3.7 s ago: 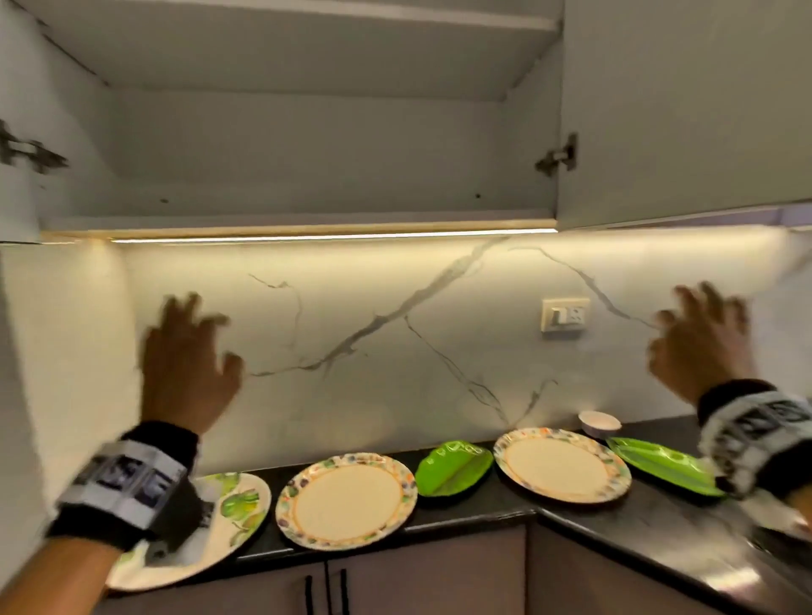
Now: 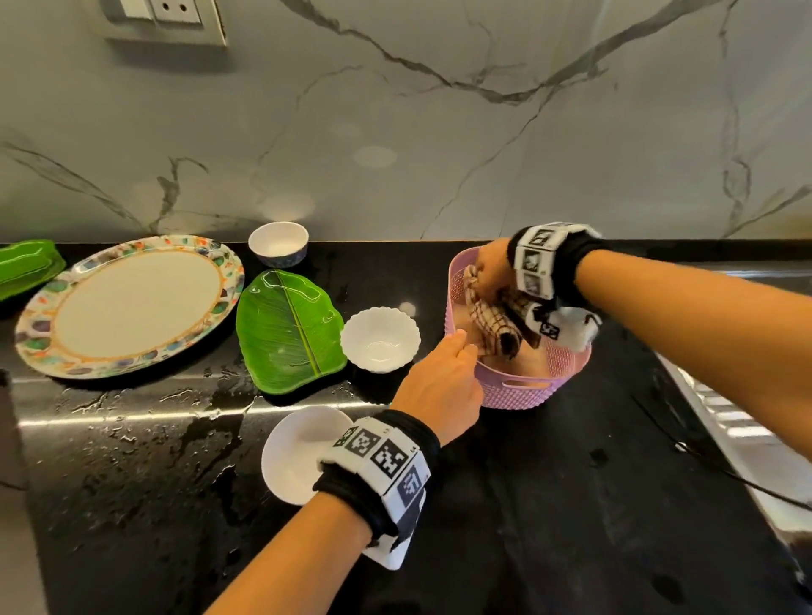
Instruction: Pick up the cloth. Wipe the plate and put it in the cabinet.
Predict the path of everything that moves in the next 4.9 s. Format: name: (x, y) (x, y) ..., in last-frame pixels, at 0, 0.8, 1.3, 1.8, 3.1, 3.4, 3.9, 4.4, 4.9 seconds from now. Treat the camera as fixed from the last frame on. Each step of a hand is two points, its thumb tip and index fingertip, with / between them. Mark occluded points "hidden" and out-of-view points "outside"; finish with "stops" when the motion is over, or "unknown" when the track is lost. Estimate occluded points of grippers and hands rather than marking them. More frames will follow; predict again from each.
checked beige cloth: (492, 322) outside outside outside outside outside outside outside outside
left hand: (475, 368)/(481, 336) outside outside outside outside outside outside outside outside
right hand: (481, 298)/(483, 288) outside outside outside outside outside outside outside outside

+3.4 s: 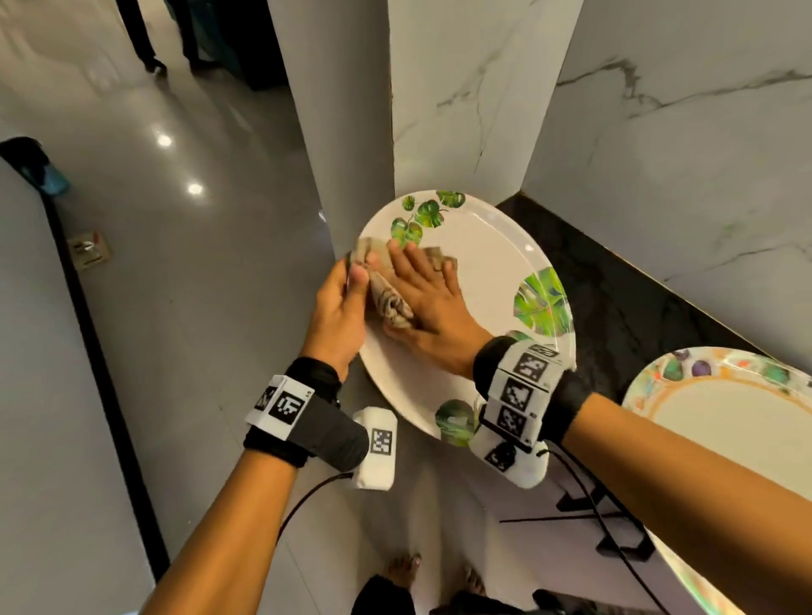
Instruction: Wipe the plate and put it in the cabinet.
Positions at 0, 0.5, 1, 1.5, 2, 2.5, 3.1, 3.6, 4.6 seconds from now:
checked beige cloth: (396, 281) (454, 254) (450, 295) (473, 371) (513, 289) (446, 393) (553, 243) (467, 447) outside
white plate with green leaf print: (464, 314) (462, 315) (463, 313) (445, 315) (441, 302) (451, 289) (469, 318) (445, 316) (649, 360)
left hand: (362, 258)/(373, 250) (372, 290)/(365, 245) (373, 274)/(363, 237) (343, 280)/(341, 239) (349, 270)/(354, 235) (358, 257)/(354, 200) (387, 266)/(381, 224) (345, 265)/(344, 218) (658, 349)/(582, 381)
right hand: (381, 321)/(378, 248) (467, 281)/(438, 237) (428, 333)/(430, 271) (498, 398)/(449, 363) (496, 316)/(511, 265) (440, 432)/(425, 375) (531, 249)/(549, 216) (473, 486)/(441, 430) outside

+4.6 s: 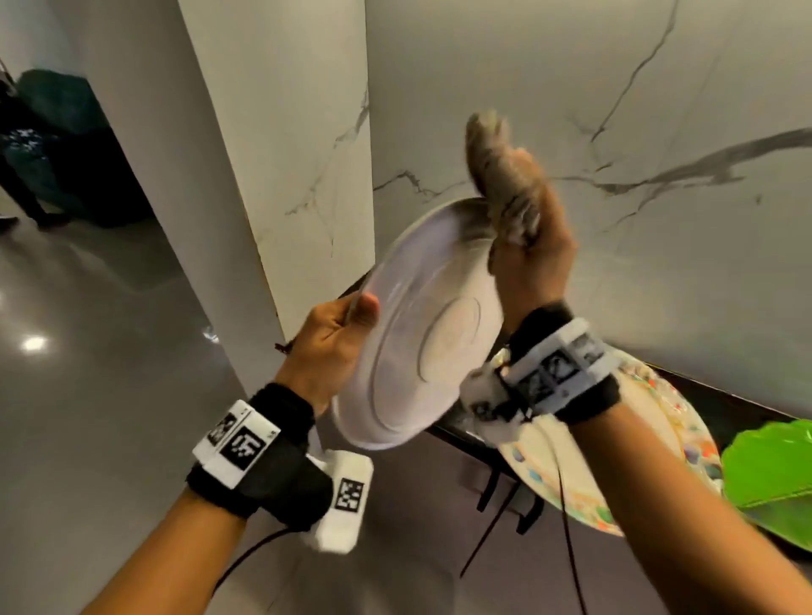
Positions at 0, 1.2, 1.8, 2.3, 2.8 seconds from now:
checked beige cloth: (502, 180) (426, 285) (414, 343) (637, 260) hidden
white plate with green leaf print: (425, 325) (413, 246) (376, 285) (463, 292) hidden
left hand: (384, 299)/(388, 343) (389, 213)/(405, 217) (369, 287)/(387, 277) (519, 424)/(541, 344) outside
right hand: (507, 208)/(513, 158) (418, 318)/(434, 256) (398, 328)/(408, 314) (549, 291)/(563, 251) unknown

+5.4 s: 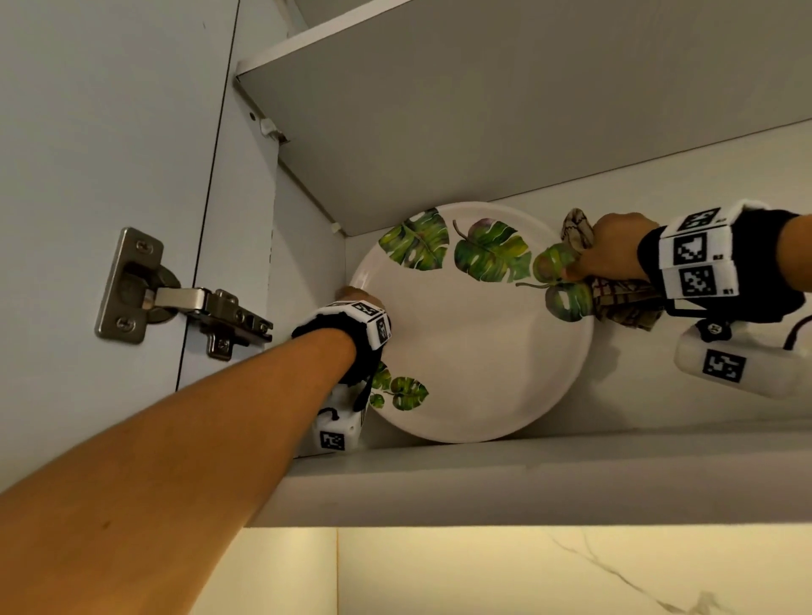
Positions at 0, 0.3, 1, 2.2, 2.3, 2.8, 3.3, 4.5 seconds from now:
checked beige cloth: (614, 289) (600, 286) (557, 339) (577, 229) (605, 211) hidden hidden hidden
right hand: (562, 275)/(599, 263) (542, 268)/(581, 259) (550, 348)/(510, 322) (562, 229)/(554, 215) (587, 214)/(575, 198) unknown

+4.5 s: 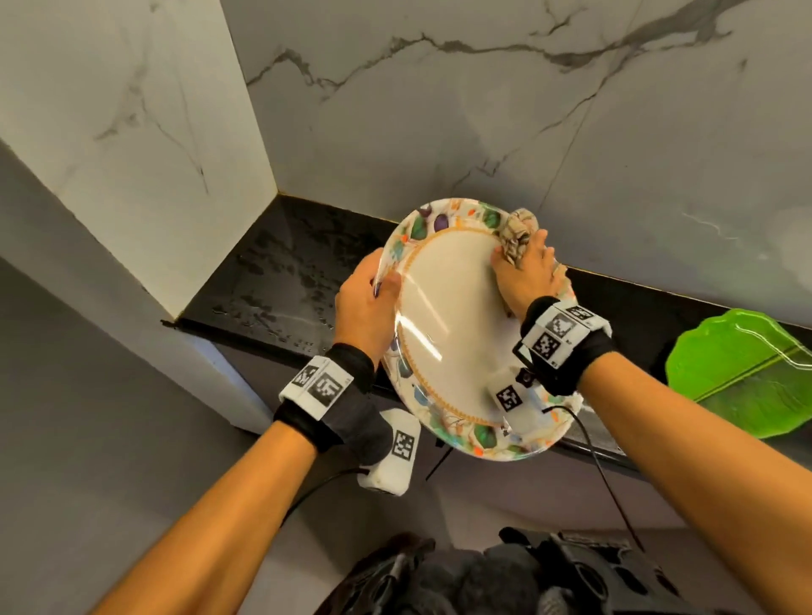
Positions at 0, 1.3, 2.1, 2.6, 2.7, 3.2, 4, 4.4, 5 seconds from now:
checked beige cloth: (518, 238) (459, 381) (526, 251) (505, 375) (543, 292) (482, 364) (512, 245) (601, 276) (803, 222)
plate with multicoloured floral rim: (472, 330) (477, 337) (472, 297) (457, 311) (460, 314) (460, 316) (454, 319) (450, 244) (567, 144)
left hand: (389, 267)/(402, 250) (374, 316)/(377, 281) (382, 258)/(376, 234) (363, 273)/(359, 242) (365, 274)/(361, 245) (364, 272)/(364, 242) (358, 274)/(359, 247) (338, 243)/(319, 198) (615, 378)/(631, 267)
right hand: (495, 247)/(536, 224) (472, 405)/(426, 411) (535, 290)/(520, 224) (532, 373)/(494, 335) (569, 293)/(558, 251) (475, 404)/(454, 338) (540, 278)/(496, 228) (564, 309)/(584, 251) (691, 240)/(704, 219)

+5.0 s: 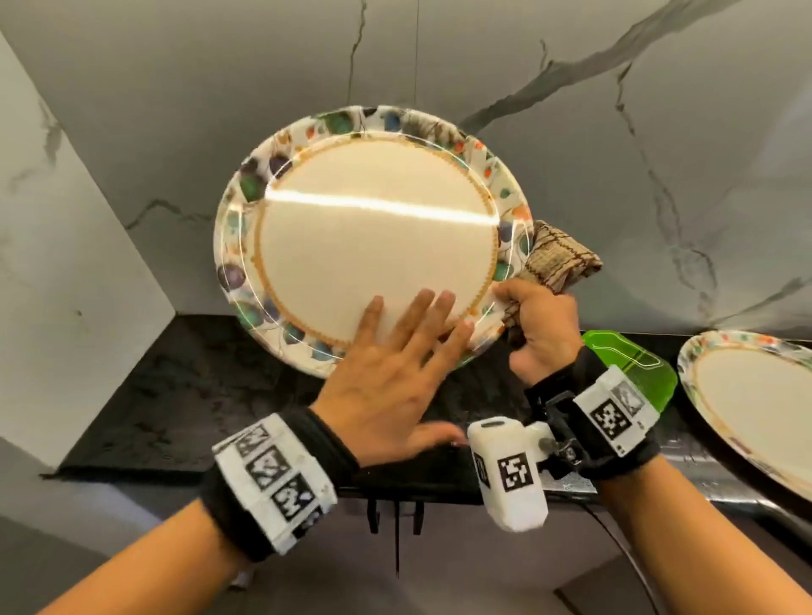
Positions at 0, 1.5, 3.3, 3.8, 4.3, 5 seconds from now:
checked beige cloth: (552, 266) (415, 373) (579, 302) hidden hidden hidden
plate with multicoloured floral rim: (373, 241) (337, 247) (383, 366) outside hidden hidden
left hand: (457, 419)/(448, 323) (258, 223)/(299, 235) (363, 455)/(384, 336) outside unknown
right hand: (489, 292)/(495, 275) (385, 414)/(412, 337) (505, 334)/(499, 303) unknown

